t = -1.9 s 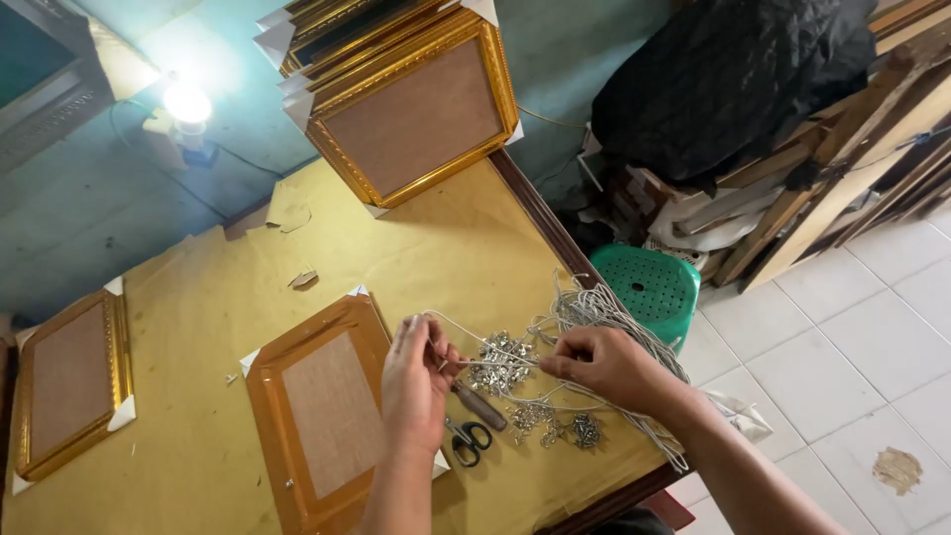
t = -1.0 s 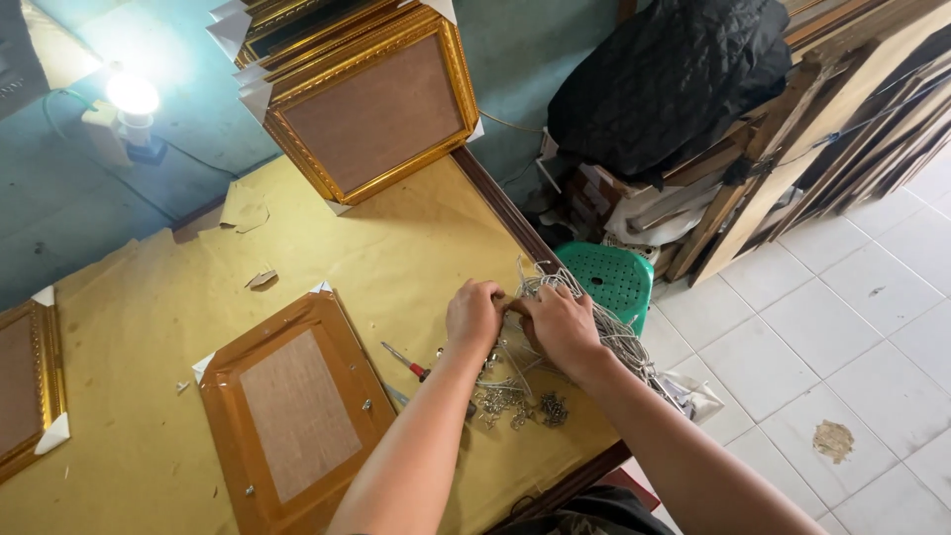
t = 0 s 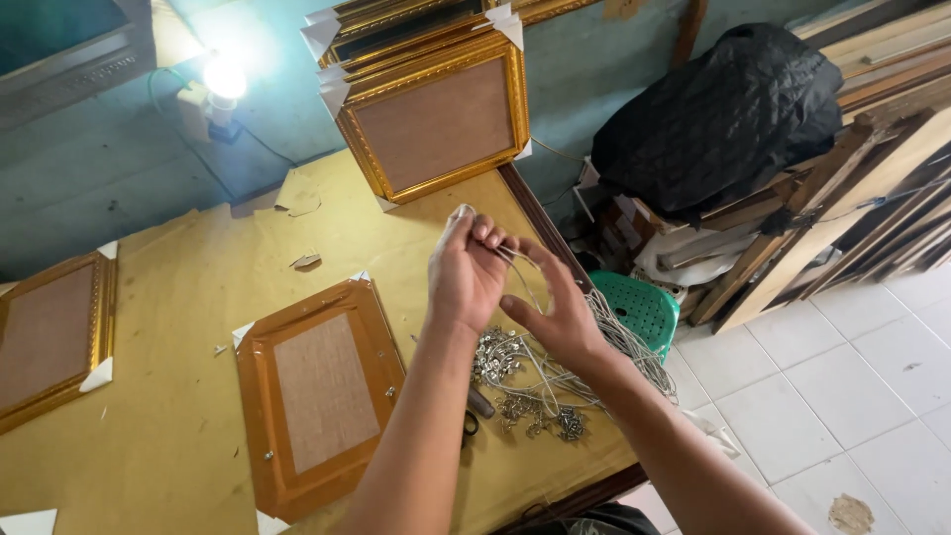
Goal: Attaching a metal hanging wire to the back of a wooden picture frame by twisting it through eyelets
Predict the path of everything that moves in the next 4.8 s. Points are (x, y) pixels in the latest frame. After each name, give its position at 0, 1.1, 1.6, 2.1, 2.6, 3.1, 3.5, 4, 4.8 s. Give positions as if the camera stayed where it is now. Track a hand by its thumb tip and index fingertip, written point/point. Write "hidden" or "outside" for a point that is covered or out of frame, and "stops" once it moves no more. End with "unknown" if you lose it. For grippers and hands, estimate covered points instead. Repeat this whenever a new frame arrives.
length of silver-grey hanging wire: (520, 282) (326, 383) (255, 473) (214, 504) (259, 419) (279, 425) (308, 416) (334, 410) (348, 393)
left hand: (467, 213)/(468, 228) (124, 439)/(122, 445) (180, 463)/(205, 436) (230, 459)/(240, 454) (223, 416)/(224, 422) (213, 450)/(210, 453) (196, 462)/(185, 462) (220, 455)/(211, 453) (262, 449)/(258, 442)
right hand: (496, 300)/(518, 238) (557, 292)/(539, 312) (298, 430)/(301, 412) (202, 445)/(240, 444) (282, 418)/(290, 431) (343, 399)/(355, 395) (430, 367)/(433, 364) (459, 345)/(452, 353) (329, 439)/(327, 425)

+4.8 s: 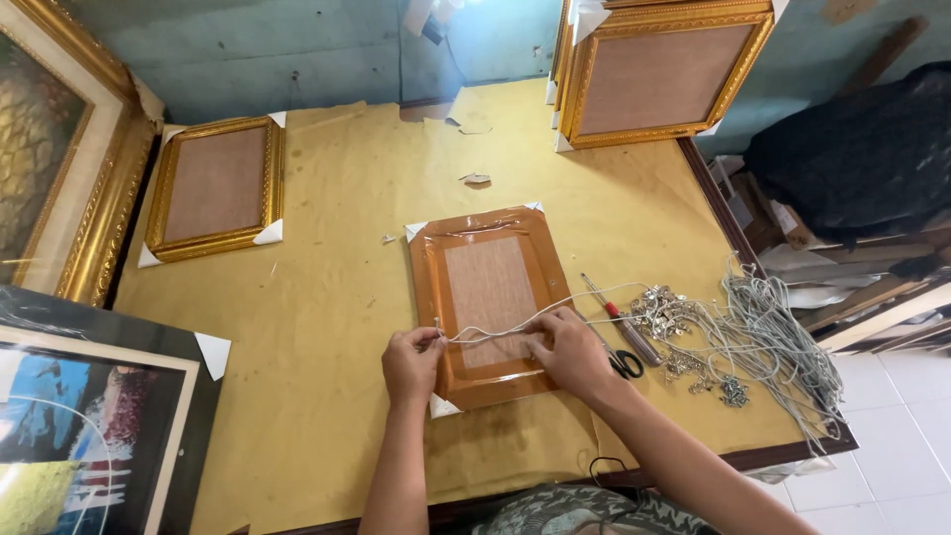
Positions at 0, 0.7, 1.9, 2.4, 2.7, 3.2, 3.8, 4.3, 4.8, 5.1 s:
length of silver-grey hanging wire: (547, 309) (562, 312) (572, 314) (578, 312) (583, 309) (570, 329) (539, 339) (545, 335) (541, 337) (537, 341)
left hand: (445, 340)/(441, 333) (470, 359)/(465, 355) (502, 358)/(489, 329) (521, 356)/(510, 334) (514, 347)/(505, 337) (438, 353)/(438, 342) (426, 352)/(438, 337) (440, 338)/(449, 327) (428, 345)/(436, 347) (429, 343)/(429, 349)
right hand: (530, 345)/(527, 333) (494, 361)/(486, 336) (533, 356)/(530, 350) (528, 348)/(517, 337) (516, 341)/(513, 334) (487, 340)/(489, 336) (458, 326)/(462, 324) (464, 320)/(466, 318) (475, 315)/(477, 316) (471, 320)/(474, 321)

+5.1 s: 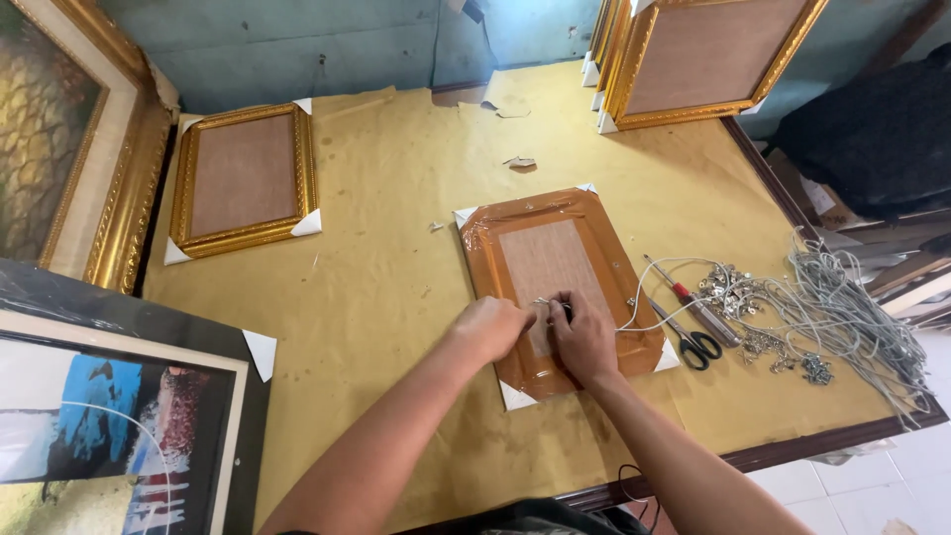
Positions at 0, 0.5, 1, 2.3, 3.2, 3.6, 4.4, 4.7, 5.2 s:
left hand: (506, 331)/(506, 338) (530, 309)/(531, 316) (525, 324)/(529, 319) (498, 334)/(509, 341) (507, 341)/(510, 330) (506, 342)/(507, 330) stops
right hand: (553, 304)/(553, 306) (555, 303)/(555, 304) (555, 302)/(555, 303) (550, 306)/(549, 307) (527, 350)/(529, 340) (521, 346)/(528, 340) (519, 342)/(520, 339) (517, 342)/(518, 338) (525, 338)/(522, 327)

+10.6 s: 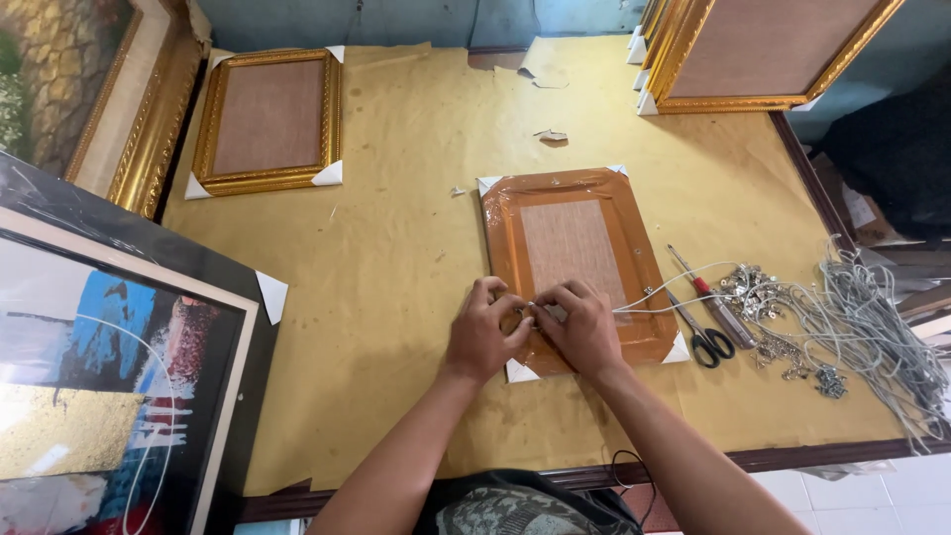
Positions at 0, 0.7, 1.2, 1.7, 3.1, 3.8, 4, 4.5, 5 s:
left hand: (527, 322)/(519, 307) (528, 315)/(511, 310) (524, 309)/(518, 310) (526, 305)/(514, 311) (516, 316)/(508, 315) (516, 315)/(508, 312) (515, 315)/(508, 313) (514, 306)/(515, 299) (516, 306)/(514, 305)

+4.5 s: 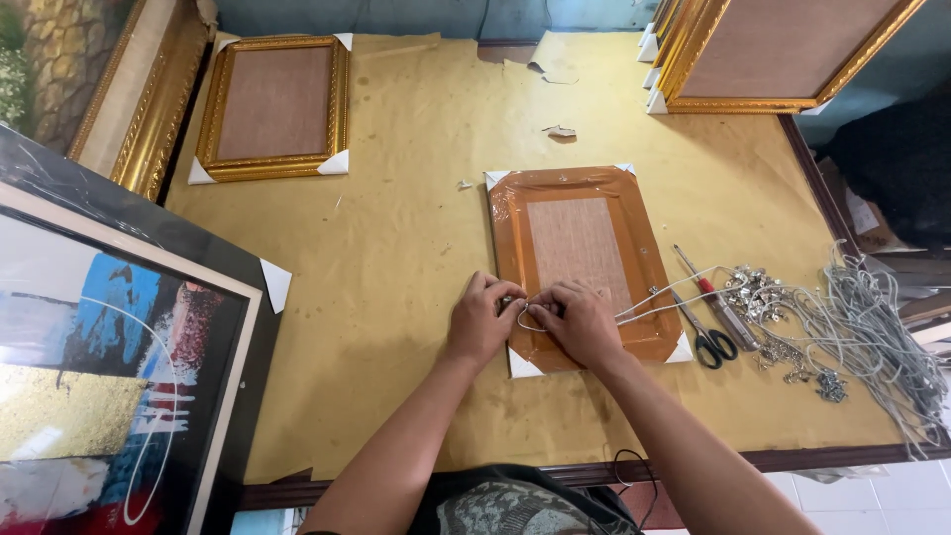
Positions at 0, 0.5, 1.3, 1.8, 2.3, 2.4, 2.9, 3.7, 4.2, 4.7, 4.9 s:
length of silver-grey hanging wire: (629, 315) (627, 316) (627, 314) (627, 312) (626, 311) (627, 311) (613, 311) (557, 308) (599, 312) (694, 293) (706, 294)
left hand: (521, 303)/(522, 296) (523, 304)/(521, 302) (522, 300)/(520, 302) (511, 305)/(514, 281) (509, 304)/(511, 295) (507, 301)/(511, 292) (504, 306)/(497, 307) (503, 246)/(506, 267) (598, 256)/(608, 248) (690, 284)/(694, 277) (712, 286)/(716, 279)
right hand: (534, 309)/(537, 307) (534, 312)/(538, 307) (533, 314)/(538, 308) (534, 312)/(537, 304) (536, 312)/(538, 304) (540, 310)/(539, 303) (562, 295)/(553, 288) (597, 320)/(598, 307) (642, 313)/(642, 312) (717, 299)/(712, 256) (717, 295)/(705, 253)

